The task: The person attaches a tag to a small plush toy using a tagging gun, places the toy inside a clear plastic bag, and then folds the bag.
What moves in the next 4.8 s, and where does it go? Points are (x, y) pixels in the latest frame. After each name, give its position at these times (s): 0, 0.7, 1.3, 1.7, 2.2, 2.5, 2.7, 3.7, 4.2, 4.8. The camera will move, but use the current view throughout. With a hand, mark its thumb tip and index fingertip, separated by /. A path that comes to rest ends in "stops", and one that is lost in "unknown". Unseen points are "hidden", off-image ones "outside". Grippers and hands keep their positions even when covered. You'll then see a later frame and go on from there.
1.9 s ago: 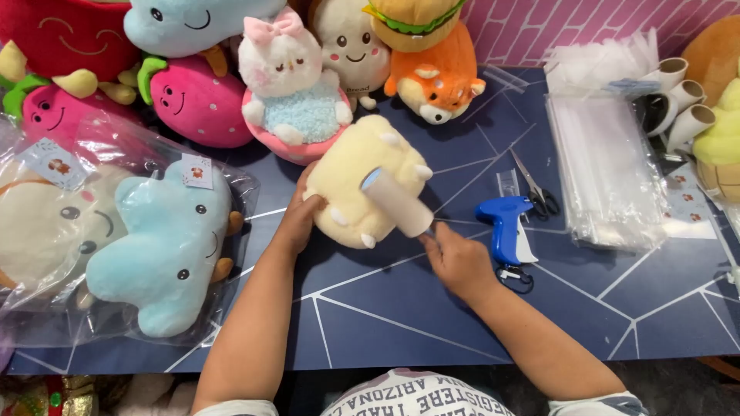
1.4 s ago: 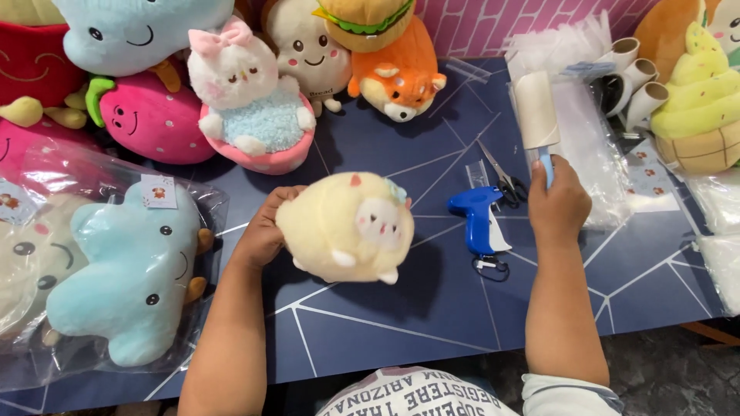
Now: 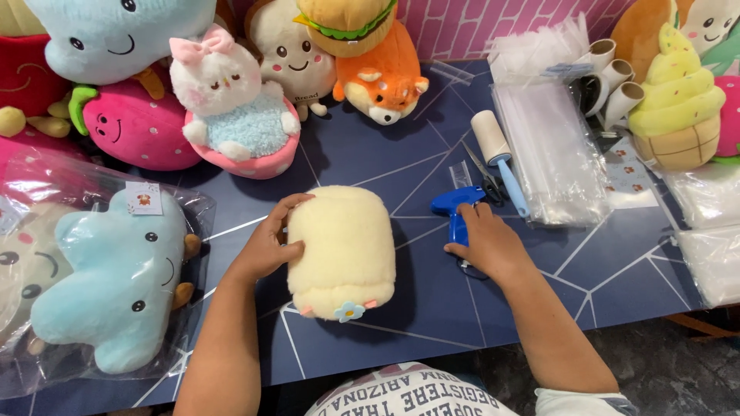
cream sheep plush toy: (340, 252) (330, 219) (331, 226) (330, 226) (331, 227) (330, 225) (329, 223) (330, 227) (332, 227) (333, 218)
blue tagging gun: (461, 213) (441, 215) stops
small paper tag with bear print: hidden hidden hidden hidden (553, 70) (579, 54) (573, 61) (557, 68) (544, 81) (494, 127)
left hand: (301, 248)/(307, 195) (286, 223)/(278, 185) (287, 223)/(277, 186) (288, 223)/(280, 187) (289, 222)/(280, 188) (288, 221)/(281, 185) (289, 221)/(281, 184) (289, 224)/(282, 188) (291, 224)/(283, 188) (297, 205)/(275, 188)
right hand: (449, 247)/(462, 213) (534, 100)/(536, 102) (538, 103)/(536, 104) (563, 76)/(554, 80) (572, 67)/(562, 64) (613, 48)/(603, 46) (613, 44)/(602, 40) (578, 63)/(558, 64) (559, 76)/(554, 74) (502, 129)/(522, 101)

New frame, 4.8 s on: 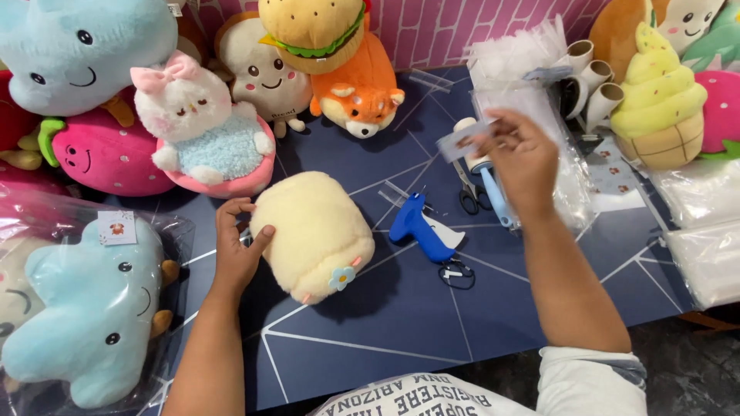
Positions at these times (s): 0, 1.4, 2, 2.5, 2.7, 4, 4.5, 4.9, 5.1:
blue tagging gun: (422, 228) (433, 214) (402, 257) (410, 257) (421, 253) (380, 265) (374, 263) stops
small paper tag with bear print: (465, 140) (343, 231) (350, 235) (375, 252) (387, 252) (366, 227) stops
left hand: (272, 226)/(250, 210) (337, 226)/(326, 215) (349, 239)/(342, 225) (346, 247)/(349, 221) (342, 249)/(333, 223) (341, 235)/(345, 230) stops
right hand: (472, 141)/(491, 113) (431, 236)/(430, 201) (392, 273)/(381, 256) (402, 264)/(398, 240) (413, 262)/(407, 236) (373, 273)/(374, 244) (370, 264)/(372, 242) stops

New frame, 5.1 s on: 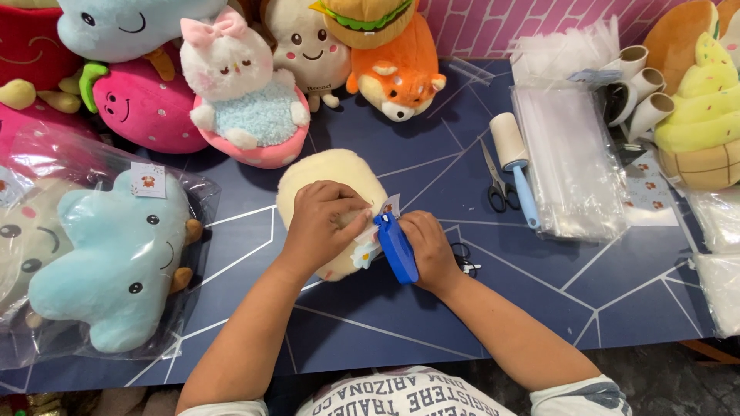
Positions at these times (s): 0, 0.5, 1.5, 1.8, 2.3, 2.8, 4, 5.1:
blue tagging gun: (395, 246) (393, 244) (406, 251) (413, 254) (428, 245) (422, 253) (404, 251) (392, 245)
right hand: (389, 248)/(394, 227) (390, 246)/(392, 228) (398, 248)/(397, 232) (401, 255)/(400, 233) (409, 251)/(402, 234) (410, 248)/(404, 235) (387, 251)/(392, 230) (384, 243)/(388, 226)

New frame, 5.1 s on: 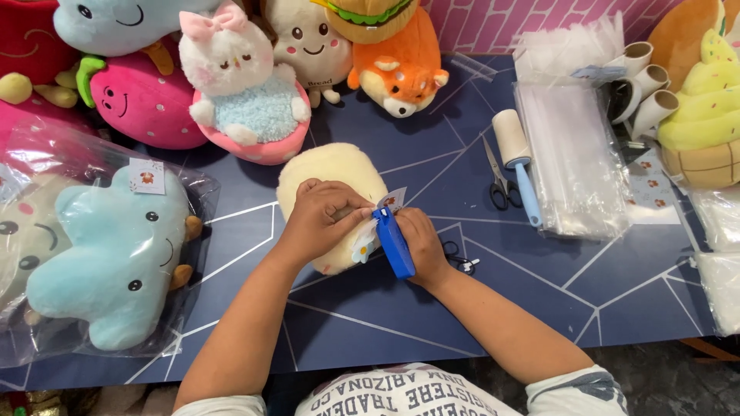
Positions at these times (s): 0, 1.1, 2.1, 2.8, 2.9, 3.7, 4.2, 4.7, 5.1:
blue tagging gun: (393, 242) (393, 236) (431, 235) (461, 199) (462, 200) (455, 212) (464, 215) stops
small paper tag with bear print: (392, 200) (390, 198) (385, 198) (386, 210) (386, 216) (387, 211) (389, 230) (392, 224) (387, 232)
left hand: (373, 212)/(372, 209) (368, 208)/(368, 204) (354, 209)/(368, 207) (366, 205)/(365, 196) (365, 204)/(369, 196) (349, 275)/(328, 199) (350, 252)/(338, 204) (341, 249)/(316, 187) (323, 227)/(285, 175)
right hand: (385, 240)/(389, 222) (385, 233)/(389, 228) (411, 254)/(400, 241) (463, 219)/(476, 192) (463, 218)/(479, 195) (447, 234)/(466, 193) (394, 223)/(393, 208) (399, 207)/(398, 197) (385, 224)/(390, 205)

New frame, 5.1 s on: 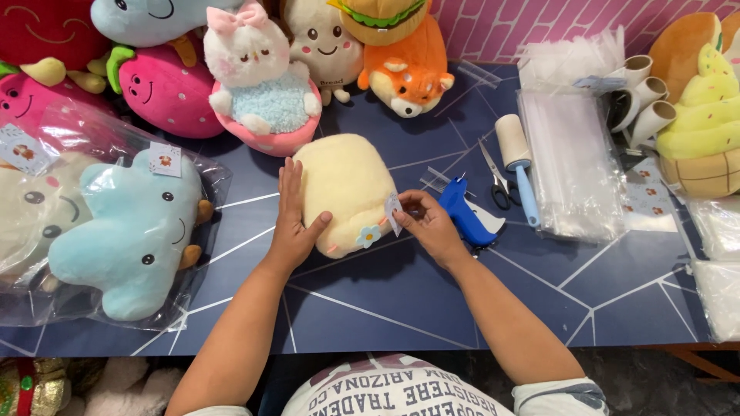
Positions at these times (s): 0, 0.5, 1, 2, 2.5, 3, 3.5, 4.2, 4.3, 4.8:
cream sheep plush toy: (345, 194) (344, 195) (357, 195) (366, 185) stops
clear plastic bag: hidden hidden hidden (325, 333) (241, 349) (270, 317) (265, 326) (248, 290) (256, 290) (251, 296)
left hand: (332, 214)/(299, 164) (310, 197)/(282, 164) (326, 206)/(295, 166) (225, 372)/(215, 310) (81, 312)/(89, 311) (103, 301)/(49, 297) (121, 306)/(26, 313) (273, 322)/(295, 300) (282, 326)/(289, 295) (328, 330)/(308, 287)
right hand: (391, 215)/(396, 198) (538, 170)/(544, 163) (618, 202)/(616, 186) unknown

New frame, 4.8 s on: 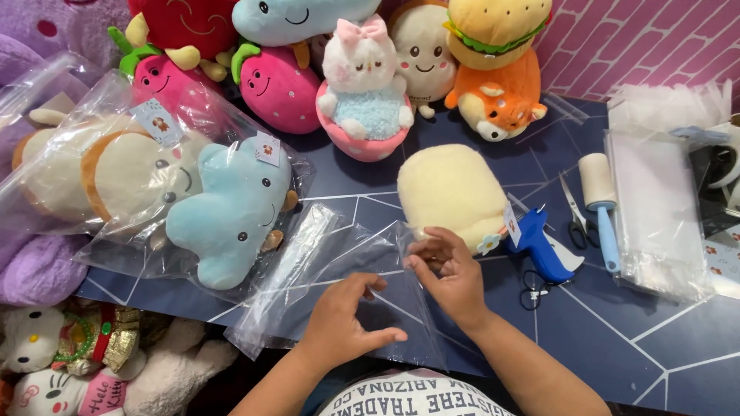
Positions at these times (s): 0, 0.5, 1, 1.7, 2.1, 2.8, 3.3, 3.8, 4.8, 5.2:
cream sheep plush toy: (452, 199) (454, 202) (456, 203) (550, 198) (551, 308) (473, 317) (466, 305) (461, 298) (464, 299) (450, 289)
small paper tag with bear print: (512, 225) hidden hidden hidden hidden (560, 311) (557, 306) (560, 322) (552, 346) hidden
clear plastic bag: (333, 289) (329, 289) (327, 282) (347, 263) (360, 256) (373, 251) (365, 245) (385, 234) (403, 234) (410, 225)
left hand: (405, 337)/(383, 291) (380, 272)/(383, 270) (391, 261)/(390, 255) (419, 258)/(405, 230) (442, 277)/(446, 246) (425, 295)/(450, 252) (429, 292)/(466, 277) (405, 299)/(404, 275) (441, 343)/(419, 304) (410, 307)/(407, 304)
right hand: (413, 265)/(425, 233) (429, 248)/(451, 216) (442, 246)/(477, 200) (585, 245)/(596, 197) (581, 333)/(553, 240) (444, 337)/(438, 275) (460, 269)/(451, 255) (467, 265)/(484, 252) (498, 315)/(478, 250) (488, 326)/(492, 252)

